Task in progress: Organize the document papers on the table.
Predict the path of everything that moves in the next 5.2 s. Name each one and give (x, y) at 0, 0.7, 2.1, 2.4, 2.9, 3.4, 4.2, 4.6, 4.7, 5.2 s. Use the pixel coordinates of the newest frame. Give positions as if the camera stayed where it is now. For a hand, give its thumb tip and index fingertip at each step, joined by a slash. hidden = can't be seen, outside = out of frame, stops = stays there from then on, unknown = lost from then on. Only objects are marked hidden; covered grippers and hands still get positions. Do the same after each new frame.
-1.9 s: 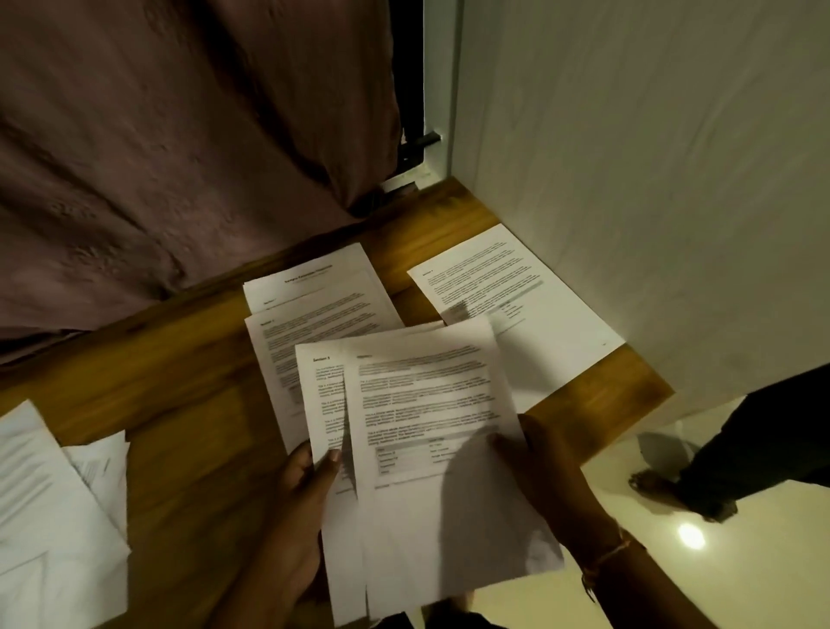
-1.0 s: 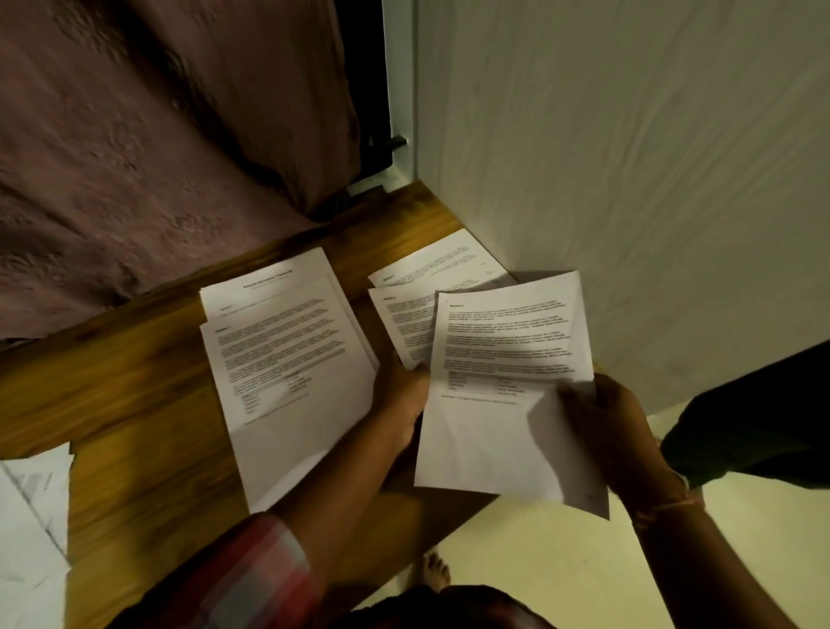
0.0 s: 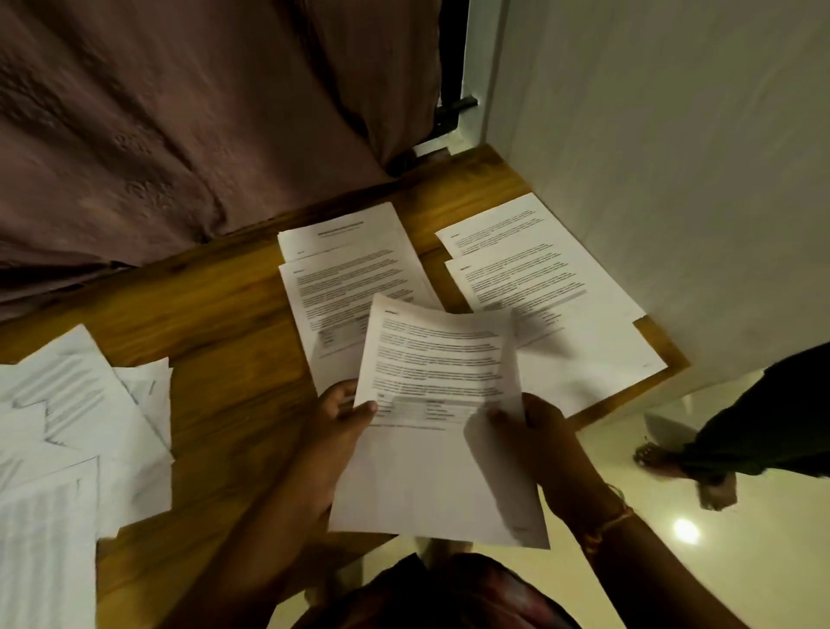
printed paper sheaf: (438, 421) (202, 479) (150, 500) (83, 506) (33, 490) (30, 486) (68, 561) (137, 510) (144, 510) (156, 518)
printed paper sheet: (45, 551) (45, 551) (126, 524) (113, 467) (98, 445) (104, 445) hidden hidden hidden hidden
printed paper sheet: hidden outside outside outside outside outside outside outside outside (41, 511)
left hand: (370, 402)/(363, 385) (130, 490)/(138, 466) (3, 513)/outside outside outside outside outside (19, 572)/outside (30, 578)/(5, 523) (0, 568)/outside
right hand: (489, 409)/(483, 401) (258, 465)/(261, 453) (189, 476)/(178, 466) (127, 482)/(110, 470) (76, 474)/(70, 443) (76, 467)/(68, 439) (117, 527)/(116, 499) (166, 500)/(168, 468) (171, 498)/(173, 465) (180, 497)/(185, 470)

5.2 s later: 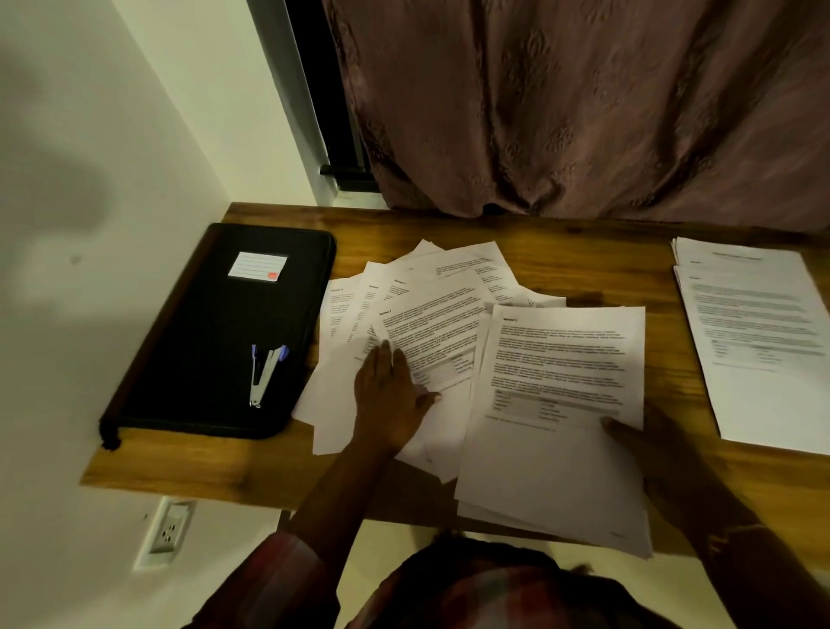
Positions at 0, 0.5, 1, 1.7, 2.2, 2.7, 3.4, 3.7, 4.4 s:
printed paper sheaf: (560, 419) (553, 414) (528, 397) (523, 393) (524, 383) (515, 384) (538, 403) (534, 400) (524, 325)
printed paper sheet: (434, 363) (444, 369) (441, 372) (454, 355) (453, 347) hidden hidden hidden hidden
printed paper sheet: hidden hidden (391, 323) (391, 323) (391, 323) (391, 323) (418, 362) (416, 362) (391, 304)
left hand: (435, 389)/(396, 344) (436, 389)/(407, 343) (433, 394)/(417, 338) (448, 364)/(445, 344) (445, 351)/(444, 320) (438, 339)/(438, 317) (405, 351)/(372, 324) (408, 357)/(363, 328) (376, 289)/(383, 270)
right hand: (605, 415)/(603, 395) (600, 411)/(594, 395) (569, 396)/(568, 381) (570, 390)/(568, 378) (571, 386)/(571, 370) (559, 387)/(562, 366) (579, 401)/(574, 383) (579, 398)/(575, 382) (584, 335)/(581, 306)

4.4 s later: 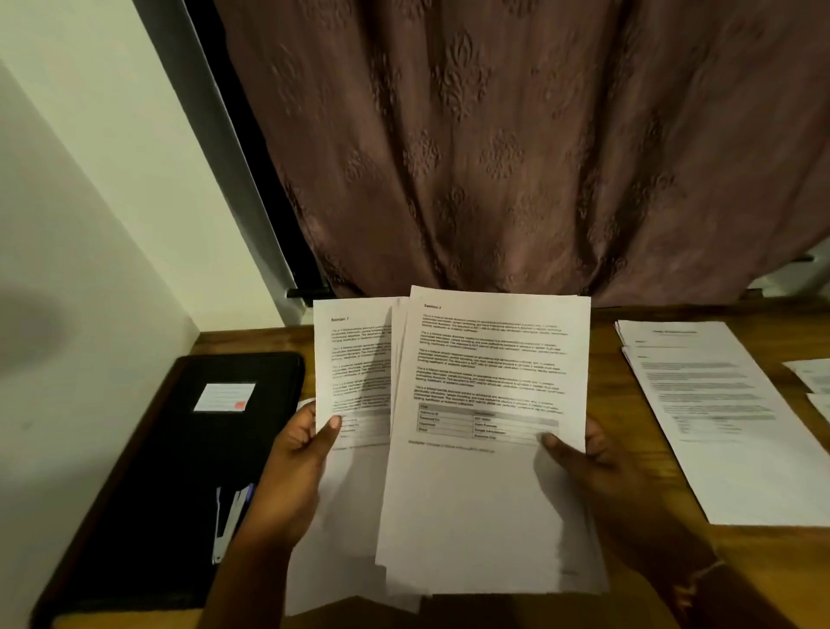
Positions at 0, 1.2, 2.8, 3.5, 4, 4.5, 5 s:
printed paper sheaf: (490, 434) (498, 467) (482, 479) (659, 451) (705, 459) (750, 466) (787, 472)
left hand: (342, 418)/(348, 397) (389, 447)/(391, 437) (396, 492)/(402, 470) (612, 486)/(596, 464) unknown
right hand: (547, 440)/(540, 409) (550, 463)/(541, 443) (539, 486)/(529, 461) (739, 481)/(748, 439) unknown

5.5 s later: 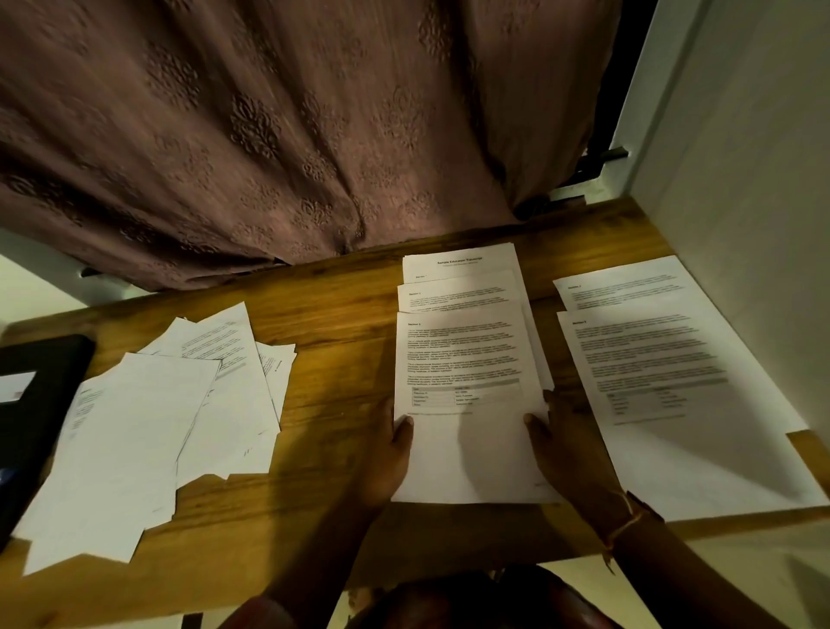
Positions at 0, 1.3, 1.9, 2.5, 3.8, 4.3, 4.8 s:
printed paper sheaf: (469, 402) (503, 365) stops
printed paper sheet: (625, 284) (625, 284) (625, 284) (631, 289) (483, 237) (483, 340) (337, 385)
left hand: (410, 416)/(403, 391) (575, 409)/(563, 380) (614, 378)/(582, 350) (599, 302)/(590, 301) (383, 194)/(389, 197) (377, 288)/(385, 289) (200, 340)/(218, 338)
right hand: (527, 416)/(540, 393) (652, 394)/(675, 378) (664, 404)/(683, 387) (659, 402)/(684, 383) (640, 393)/(673, 360) (618, 334)/(620, 338) (352, 359)/(348, 341)

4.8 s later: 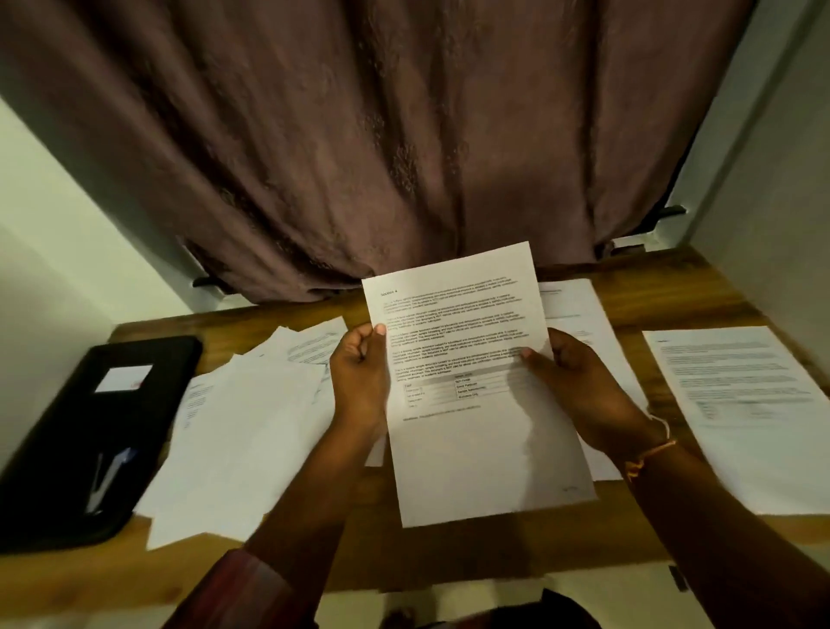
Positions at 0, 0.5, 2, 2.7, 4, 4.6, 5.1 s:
printed paper sheet: (473, 383) (374, 442) (362, 421) (339, 456) (336, 457) stops
printed paper sheet: (240, 447) (287, 442) (228, 350) (246, 438) (223, 435) (210, 427) (189, 426)
printed paper sheet: hidden hidden (160, 312) (184, 419) (192, 410) (192, 410) (203, 419)
left hand: (383, 326)/(392, 327) (277, 451)/(244, 420) (167, 381)/(177, 375) (169, 428)/(202, 429) (239, 450)/(220, 440) (248, 450)/(233, 431) (236, 451)/(197, 429)
right hand: (523, 349)/(511, 335) (409, 415)/(408, 410) (397, 399)/(393, 389) (369, 426)/(371, 418) (369, 431)/(368, 426) (362, 425)/(357, 420) (363, 423)/(364, 417)

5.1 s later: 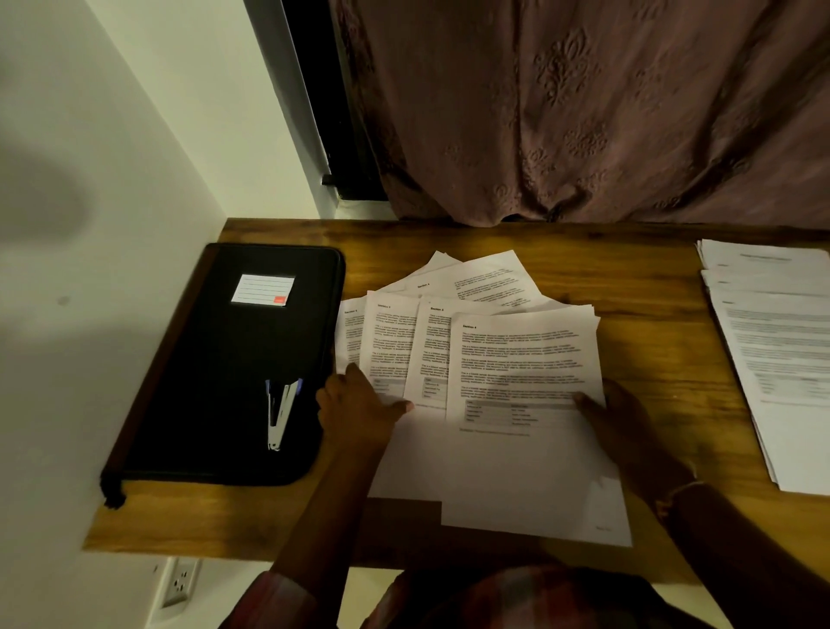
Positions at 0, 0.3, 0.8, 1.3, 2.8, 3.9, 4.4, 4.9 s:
printed paper sheet: (532, 418) (530, 413) (532, 411) (538, 361) (536, 415) (586, 249) (552, 314) (526, 405)
printed paper sheet: (389, 363) (393, 365) (336, 330) (359, 327) hidden hidden hidden hidden
printed paper sheet: (486, 281) (486, 281) (486, 281) hidden (480, 283) (484, 89) (429, 248) hidden
left hand: (409, 400)/(354, 367) (385, 371)/(374, 366) (272, 310)/(264, 296) (296, 318)/(301, 304) (423, 289)/(413, 275) outside (421, 193)/(423, 196) (447, 302)/(431, 294)
right hand: (576, 391)/(569, 383) (576, 387)/(568, 380) (579, 384)/(571, 377) (593, 350)/(574, 340) (588, 392)/(578, 379) (673, 257)/(666, 219) (627, 298)/(613, 278) (579, 369)/(569, 359)

